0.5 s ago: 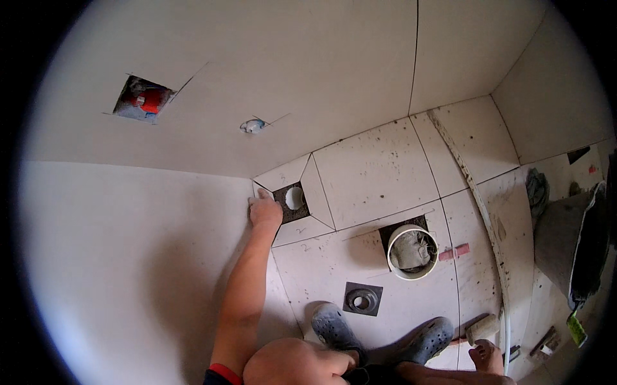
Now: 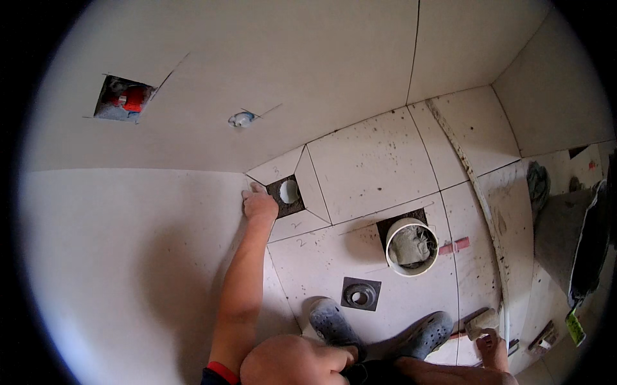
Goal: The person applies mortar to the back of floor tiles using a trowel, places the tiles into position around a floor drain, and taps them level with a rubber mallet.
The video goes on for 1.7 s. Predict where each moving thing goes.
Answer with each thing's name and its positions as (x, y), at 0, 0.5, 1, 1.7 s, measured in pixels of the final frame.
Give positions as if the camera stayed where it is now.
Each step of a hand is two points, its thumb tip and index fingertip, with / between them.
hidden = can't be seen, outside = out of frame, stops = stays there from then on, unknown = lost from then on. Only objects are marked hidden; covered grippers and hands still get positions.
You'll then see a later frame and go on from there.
rubber mallet with white head and black handle: (483, 327) (483, 327) (483, 327) (304, 307)
left hand: (270, 197)/(251, 183) (273, 197)/(252, 182) (295, 229)/(271, 217) (310, 237)/(281, 228)
right hand: (480, 342)/(484, 335) (468, 354)/(478, 346) (490, 327)/(497, 324) (362, 237)/(361, 225)

